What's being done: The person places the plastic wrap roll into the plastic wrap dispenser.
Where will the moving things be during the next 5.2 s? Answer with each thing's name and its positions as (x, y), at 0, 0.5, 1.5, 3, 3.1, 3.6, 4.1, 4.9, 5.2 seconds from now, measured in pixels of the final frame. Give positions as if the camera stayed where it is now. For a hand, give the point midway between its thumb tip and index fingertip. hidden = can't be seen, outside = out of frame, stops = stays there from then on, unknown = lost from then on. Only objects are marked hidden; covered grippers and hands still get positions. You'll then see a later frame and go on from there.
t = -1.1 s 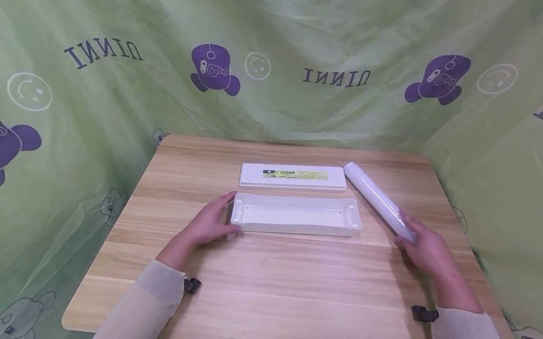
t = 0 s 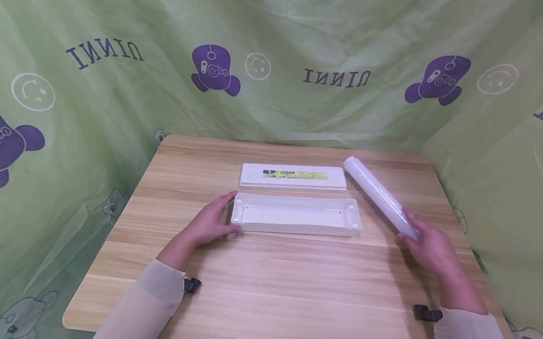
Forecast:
white plastic wrap roll: (382, 198) (380, 197) (376, 197) (372, 196) (371, 196) (368, 194) (365, 196) (355, 197) (352, 198)
right hand: (404, 220) (403, 219) (400, 220) (398, 219) (398, 219) (395, 219) (393, 219) (384, 221) (381, 221)

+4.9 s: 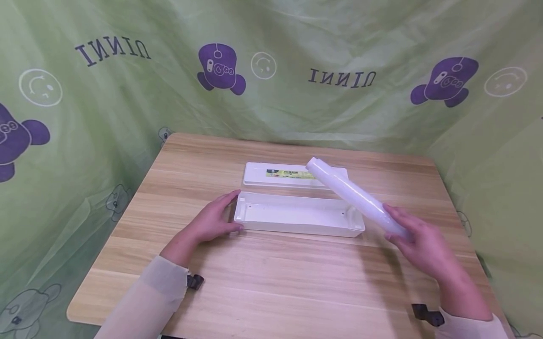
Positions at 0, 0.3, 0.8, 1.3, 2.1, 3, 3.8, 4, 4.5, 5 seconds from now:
white plastic wrap roll: (358, 198) (355, 199) (350, 200) (344, 200) (334, 201) (319, 207) (312, 210) (309, 210) (305, 213) (301, 214)
right hand: (387, 222) (384, 223) (380, 223) (376, 224) (369, 223) (355, 224) (347, 225) (346, 225) (341, 227) (338, 226)

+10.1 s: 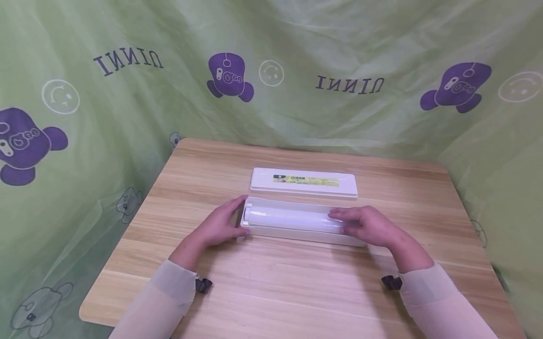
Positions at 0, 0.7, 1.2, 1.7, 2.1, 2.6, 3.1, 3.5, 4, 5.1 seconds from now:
right hand: (336, 225) (343, 223) (348, 220) (353, 219) (354, 219) (357, 220) (360, 223) stops

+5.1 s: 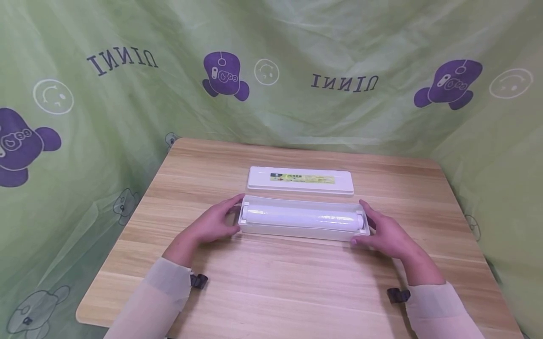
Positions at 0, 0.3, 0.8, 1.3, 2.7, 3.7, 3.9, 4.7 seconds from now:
left hand: (242, 212) (241, 209) (240, 204) (240, 201) (243, 190) (246, 181) (246, 180) (252, 178)

